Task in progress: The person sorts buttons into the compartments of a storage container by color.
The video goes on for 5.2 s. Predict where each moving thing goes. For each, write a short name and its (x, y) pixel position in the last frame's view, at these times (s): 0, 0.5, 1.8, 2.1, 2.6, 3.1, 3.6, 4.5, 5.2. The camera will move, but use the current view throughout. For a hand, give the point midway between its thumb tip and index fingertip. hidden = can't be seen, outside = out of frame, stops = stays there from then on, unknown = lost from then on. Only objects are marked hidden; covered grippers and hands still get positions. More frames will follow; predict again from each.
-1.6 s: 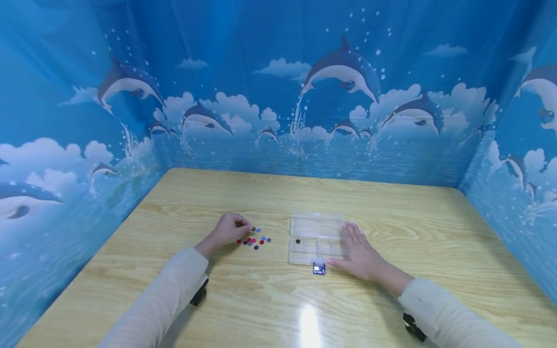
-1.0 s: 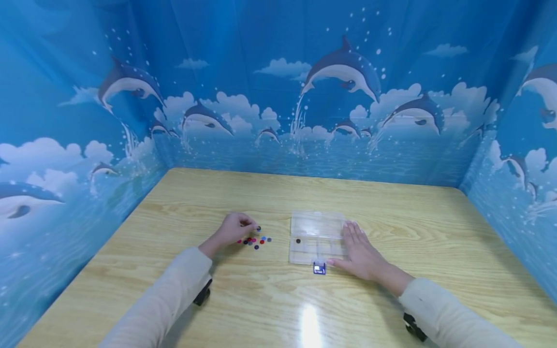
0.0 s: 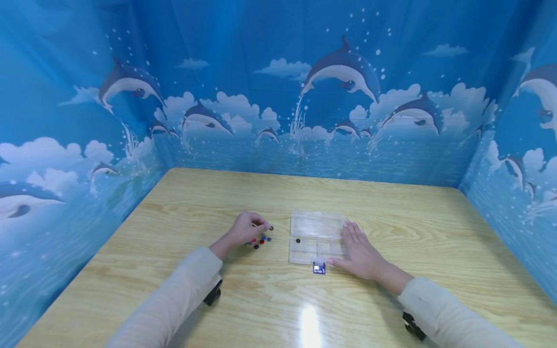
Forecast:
brown button: (272, 228) (278, 229) (295, 236) (296, 238) (295, 245) stops
left hand: (268, 228) (275, 229) (292, 236) (294, 238) (294, 240) (291, 234) (284, 226) (273, 225) (264, 227)

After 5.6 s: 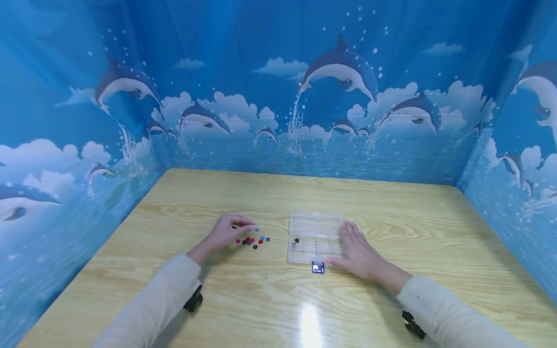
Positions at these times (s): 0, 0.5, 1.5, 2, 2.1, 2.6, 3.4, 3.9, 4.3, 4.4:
left hand: (254, 227) (244, 228) (237, 236) (238, 240) (238, 240) (238, 241) (236, 239) (235, 237) stops

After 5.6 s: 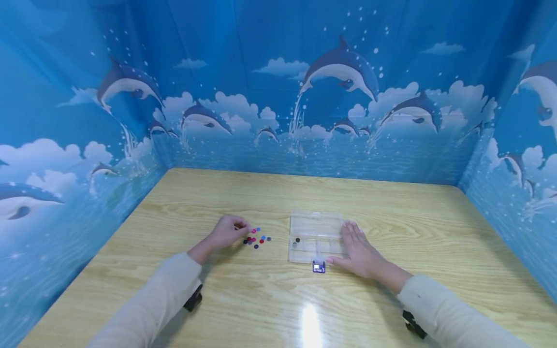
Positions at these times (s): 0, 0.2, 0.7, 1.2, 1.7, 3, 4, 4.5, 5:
pink button: (253, 231) (256, 230) (265, 229) (273, 229) (281, 230) (301, 233) (308, 238) stops
left hand: (249, 231) (252, 230) (262, 229) (270, 229) (277, 229) (299, 232) (308, 239) (307, 235) (299, 230)

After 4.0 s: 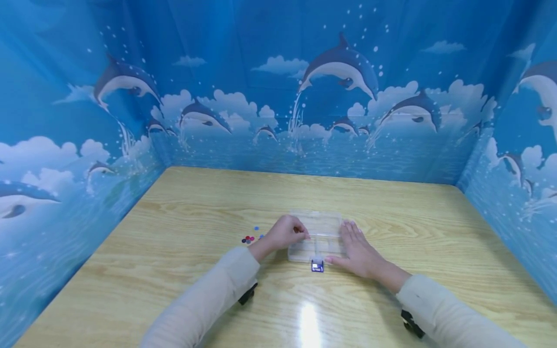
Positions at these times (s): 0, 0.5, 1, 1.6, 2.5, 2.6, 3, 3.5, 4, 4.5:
left hand: (307, 238) (306, 235) (297, 229) (285, 226) (269, 227) (267, 227) (262, 229) (256, 231) (254, 234) (253, 237)

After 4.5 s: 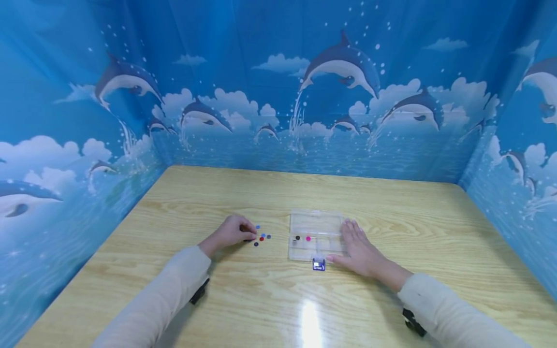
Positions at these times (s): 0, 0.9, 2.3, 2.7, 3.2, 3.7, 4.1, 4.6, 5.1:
pink button: hidden (256, 235) (263, 230) (266, 229) (270, 228) (277, 229) (284, 228) (290, 229) (297, 229)
left hand: (255, 236) (255, 236) (260, 230) (264, 229) (268, 227) (275, 227) (281, 227) (287, 228) (295, 229)

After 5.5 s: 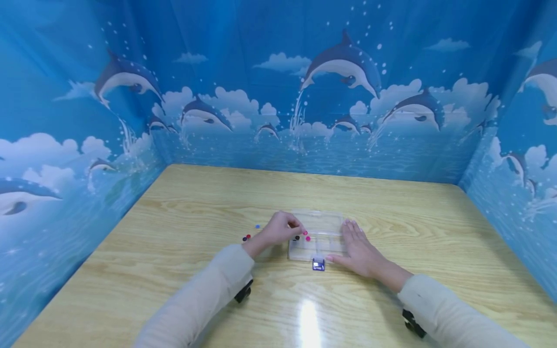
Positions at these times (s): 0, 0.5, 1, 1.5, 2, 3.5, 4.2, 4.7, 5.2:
left hand: (303, 232) (308, 236) (310, 239) (309, 235) (299, 230) (275, 220) (265, 222) (260, 224) (253, 228)

